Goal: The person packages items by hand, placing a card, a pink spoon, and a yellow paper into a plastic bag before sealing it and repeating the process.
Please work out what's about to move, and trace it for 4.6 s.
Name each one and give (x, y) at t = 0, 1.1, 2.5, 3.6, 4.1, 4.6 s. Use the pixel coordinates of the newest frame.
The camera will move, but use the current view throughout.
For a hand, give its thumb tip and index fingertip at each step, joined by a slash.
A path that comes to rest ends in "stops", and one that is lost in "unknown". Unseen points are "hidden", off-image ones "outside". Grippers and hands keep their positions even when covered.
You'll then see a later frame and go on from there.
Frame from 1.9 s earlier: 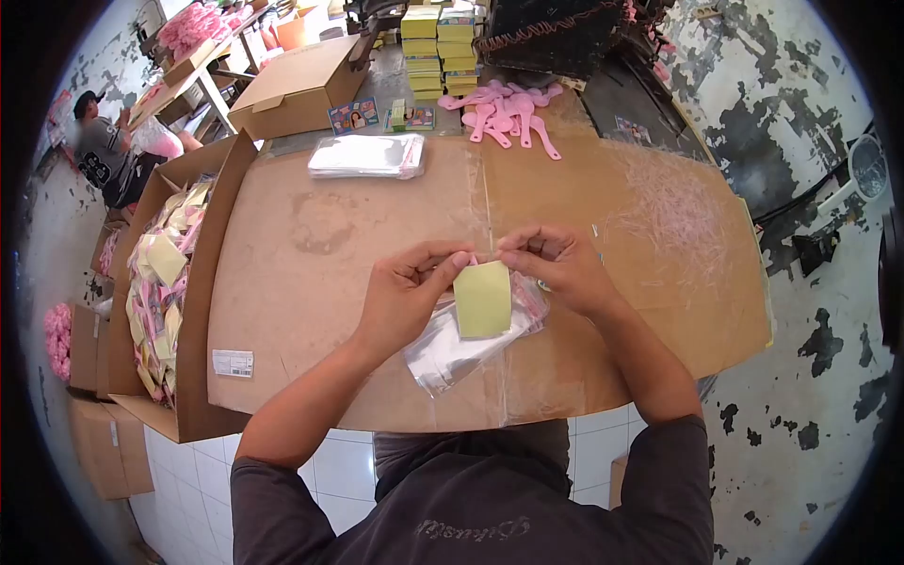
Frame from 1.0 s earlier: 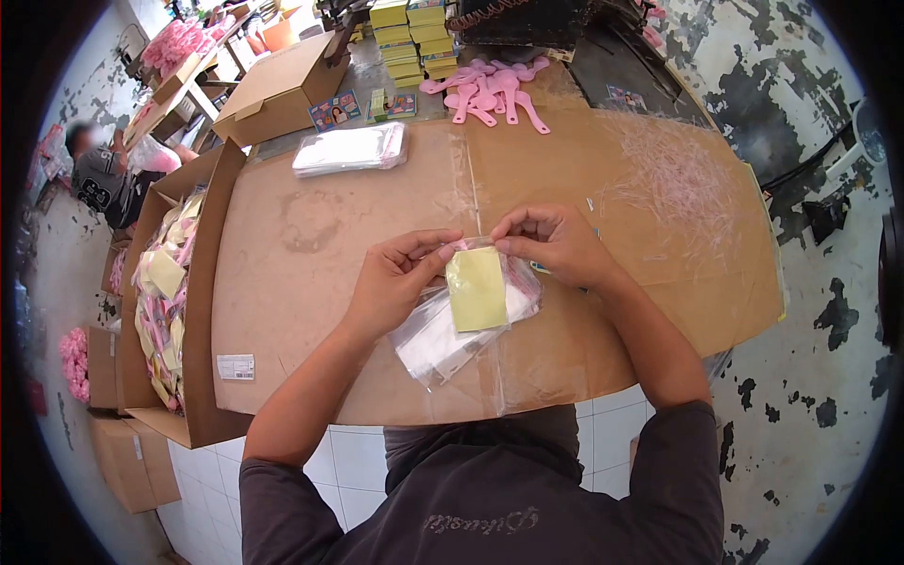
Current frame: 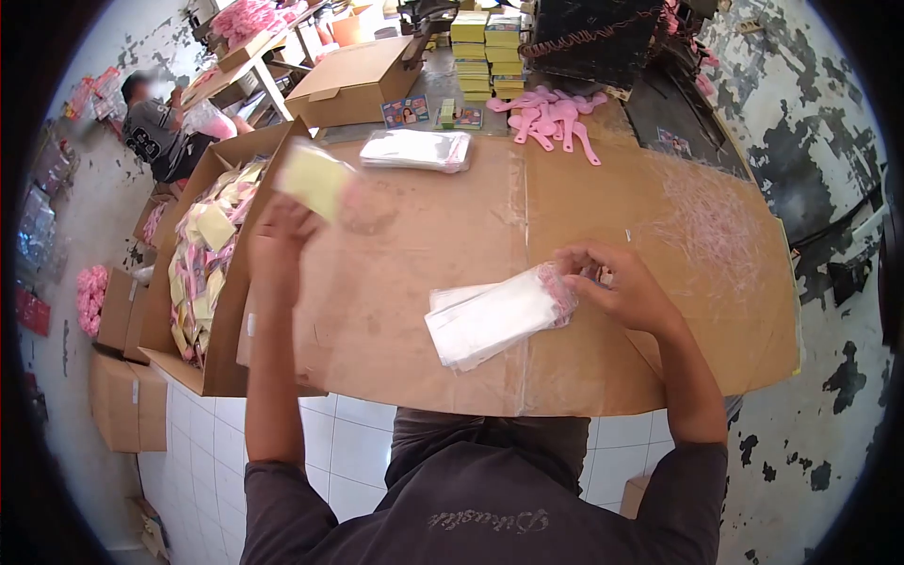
left hand: (284, 203)/(294, 185) (262, 199)/(248, 164) (198, 267)/(186, 265) (168, 367)/(180, 353) (317, 545)/(455, 539) (479, 538)/(658, 559)
right hand: (571, 283)/(563, 257) (571, 279)/(566, 265) (568, 293)/(566, 277) (570, 298)/(566, 283) (572, 290)/(565, 274) (578, 282)/(574, 266)

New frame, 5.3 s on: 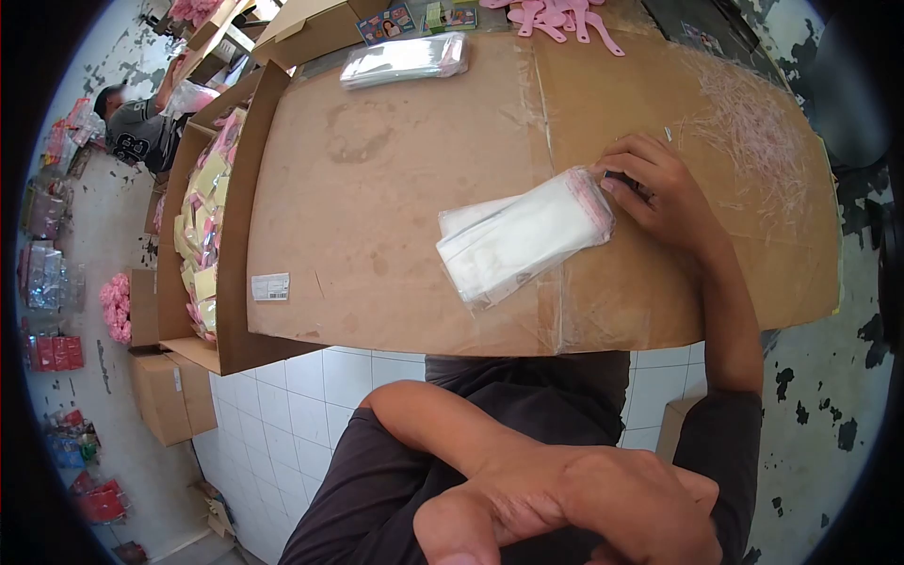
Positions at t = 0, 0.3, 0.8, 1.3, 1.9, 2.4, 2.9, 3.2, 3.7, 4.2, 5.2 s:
pile of pink spoons: (554, 14) (554, 14) (554, 14) (554, 14) (554, 14) (554, 14) (554, 14) (554, 14) (554, 14) (555, 15) (552, 61)
clear plastic bag: hidden hidden (544, 235) (537, 227) (524, 220) (509, 227) (506, 220) (505, 213) (505, 189) (514, 199) (519, 209)
blue picture card with yellow back: hidden hidden (643, 173) (647, 157) (619, 169) (574, 222) (585, 113) (550, 167) (512, 180) (517, 193) (519, 204)
left hand: outside (429, 561)/outside (541, 211)/(537, 195) (535, 184)/(531, 175) (527, 160)/(538, 159) (516, 152)/(522, 149) (511, 149)/(522, 154) (527, 174)/(533, 168) (512, 154)/(520, 148) (505, 158)/(513, 148) (520, 179)/(526, 158)
right hand: (616, 190)/(608, 171) (617, 185)/(609, 170) (654, 176)/(655, 151) (653, 154)/(653, 142) (621, 154)/(615, 142) (572, 212)/(563, 196) (587, 96)/(579, 86) (564, 156)/(543, 128) (537, 154)/(526, 129) outside (534, 25)/(531, 10)

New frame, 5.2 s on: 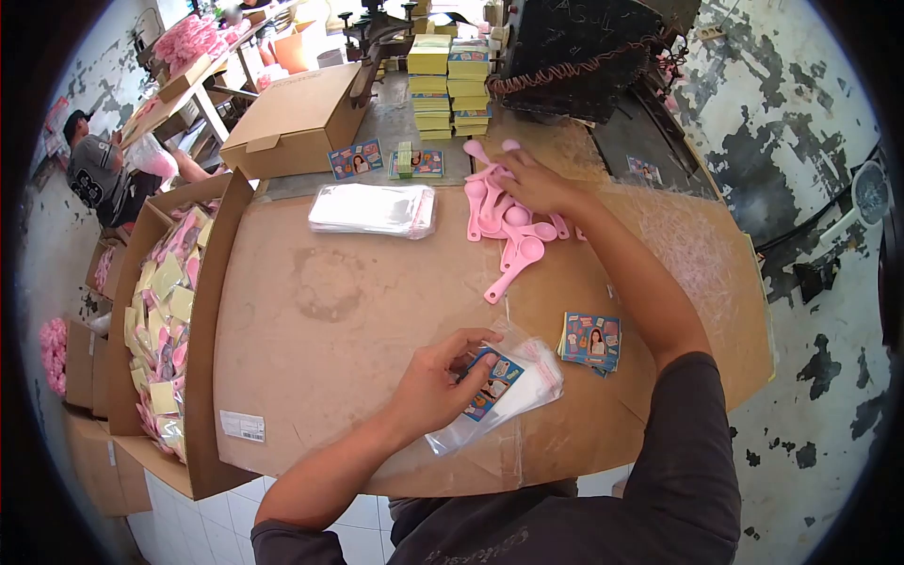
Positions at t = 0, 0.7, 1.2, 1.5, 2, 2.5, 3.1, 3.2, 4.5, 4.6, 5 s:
pile of pink spoons: (508, 215) (520, 256) (525, 247) stops
clear plastic bag: (487, 387) (492, 387) (496, 399) (493, 396) (497, 402) (484, 404) (475, 423) (472, 437) (495, 428) stops
blue picture card with yellow back: (489, 384) (494, 383) (498, 397) (495, 394) (499, 400) (486, 403) (473, 434) (469, 450) (498, 431) stops
pink plastic spoon: hidden hidden (575, 317) (566, 330) (559, 343) (509, 369) (474, 428) (470, 442) (485, 458) (484, 460) hidden
left hand: (489, 362)/(494, 342) (490, 355)/(495, 330) (500, 367)/(510, 350) (500, 363)/(507, 348) (506, 374)/(511, 357) (498, 366)/(507, 356) (493, 371)/(500, 367) (502, 381)/(514, 370) (494, 383)/(509, 356) (491, 381)/(508, 357) (483, 376)/(484, 346)
right hand: (498, 181)/(495, 160) (546, 239)/(539, 220) (569, 299)/(548, 288) (556, 315)/(544, 331) (588, 295)/(550, 303) (535, 341)/(529, 310) (535, 384)/(524, 369) (523, 408)/(505, 403) (524, 378)/(514, 360) (521, 368)/(517, 354) (502, 377)/(503, 369)

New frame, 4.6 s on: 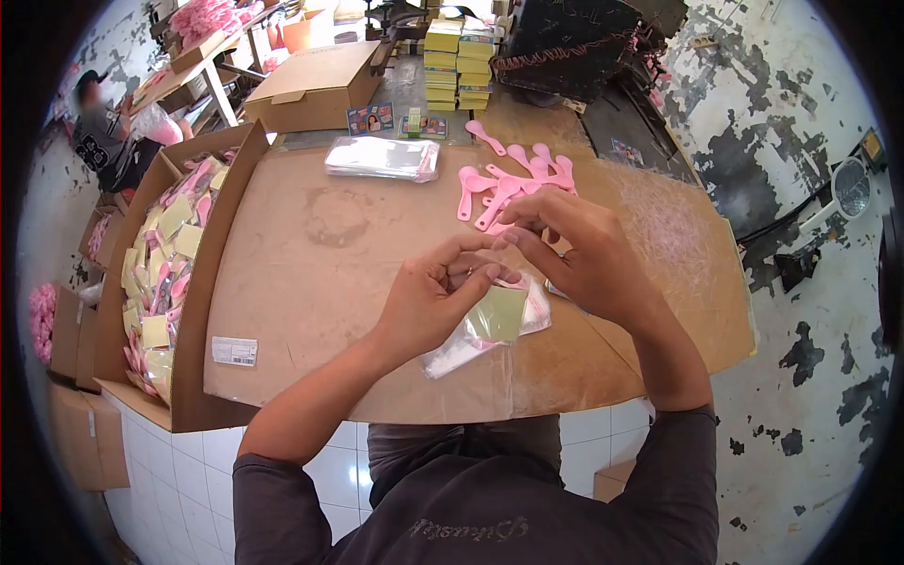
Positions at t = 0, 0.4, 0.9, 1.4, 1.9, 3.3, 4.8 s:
left hand: (491, 264)/(505, 248) (482, 268)/(483, 245) (489, 277)/(492, 251) (486, 276)/(491, 253) (474, 248)/(483, 237) (477, 271)/(491, 261) (388, 236)/(392, 240)
right hand: (517, 239)/(514, 223) (500, 257)/(502, 243) (524, 264)/(515, 254) (551, 207)/(550, 201) (650, 230)/(650, 198) (550, 275)/(543, 272) (581, 273)/(582, 250)

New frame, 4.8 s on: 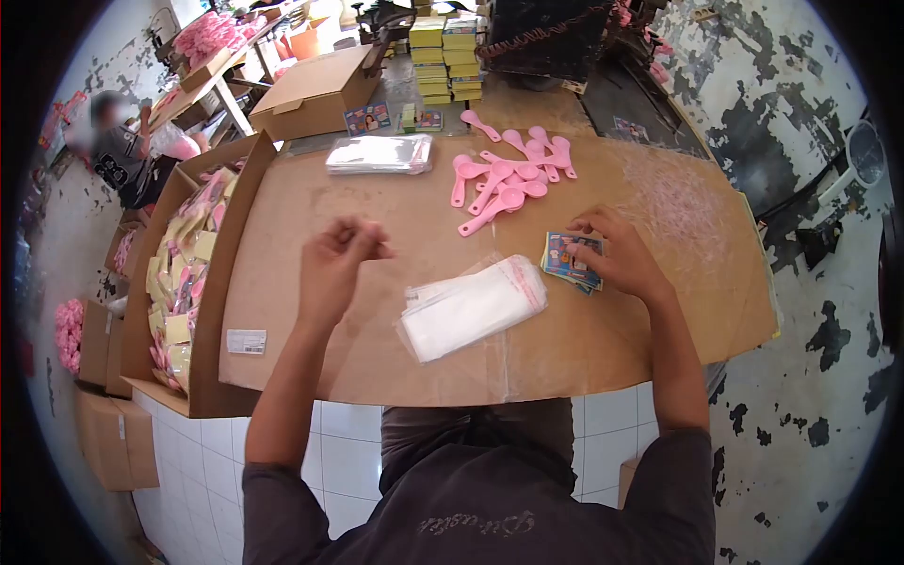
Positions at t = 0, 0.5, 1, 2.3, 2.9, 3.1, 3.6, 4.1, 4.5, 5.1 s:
clear plastic bag: (473, 307) (479, 301) (466, 302) (453, 266) (451, 274) (448, 287) (441, 294) (452, 244) (458, 283) (450, 294)
blue picture card with yellow back: (572, 256) (578, 254) (531, 240) (457, 257) (459, 268) (454, 282) (443, 306) (453, 296) (465, 285) (456, 300)
pink plastic spoon: (494, 210) (494, 210) (494, 210) (483, 215) (502, 212) (494, 214) (453, 298) hidden hidden hidden
left hand: (371, 224)/(377, 228) (474, 274)/(468, 264) (483, 272)/(476, 230) (460, 243)/(456, 219) (465, 250)/(468, 231) (465, 250)/(470, 234) (465, 255)/(475, 239) (443, 233)/(441, 230) (466, 245)/(481, 226) (465, 261)/(467, 227)
right hand: (574, 251)/(575, 228) (583, 242)/(584, 228) (530, 236)/(530, 217) (495, 214)/(480, 205) (499, 188)/(506, 150) (494, 199)/(507, 154) (491, 221)/(478, 221) (507, 198)/(502, 189) (489, 217)/(483, 198) (475, 229)/(467, 204)

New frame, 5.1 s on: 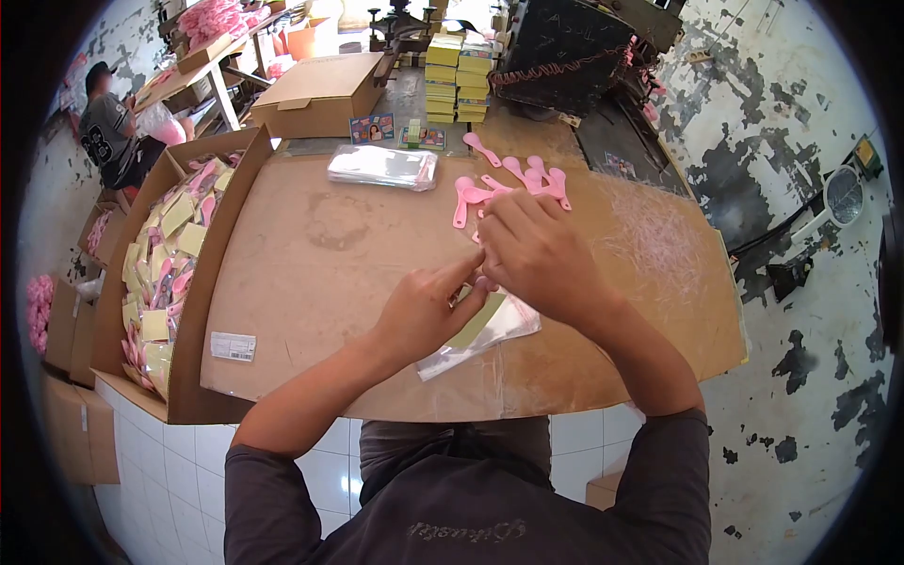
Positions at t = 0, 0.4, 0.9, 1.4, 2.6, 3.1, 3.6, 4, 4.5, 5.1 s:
clear plastic bag: (473, 315) (460, 288) (478, 299) (483, 282) (510, 295) (512, 287) (494, 298) (183, 212) hidden hidden
blue picture card with yellow back: (475, 321) (460, 289) (477, 303) (483, 281) (510, 294) (513, 286) (494, 294) (183, 212) hidden hidden
pink plastic spoon: hidden (453, 330) (465, 341) (476, 322) (497, 335) (499, 326) (482, 338) hidden hidden hidden
clear plastic bag: hidden hidden hidden hidden hidden hidden hidden (479, 326) (484, 320) (473, 305)
blue picture card with yellow back: (566, 289) (566, 289) (566, 289) hidden hidden hidden hidden (572, 281) (573, 267) (534, 240)
left hand: (480, 284)/(484, 251) (459, 251)/(470, 242) (469, 259)/(472, 232) (463, 243)/(464, 218) (472, 268)/(484, 257) (474, 262)/(480, 237) (452, 281)/(449, 266) (365, 255)/(375, 239) (482, 292)/(476, 281) (480, 268)/(477, 251)
right hand: (494, 254)/(492, 230) (637, 220)/(631, 223) (562, 268)/(562, 239) (496, 268)/(487, 242) (520, 269)/(510, 258) (521, 289)/(508, 248) (531, 289)/(514, 252) (582, 279)/(580, 263) (584, 265)/(582, 257) (543, 240)/(534, 223)

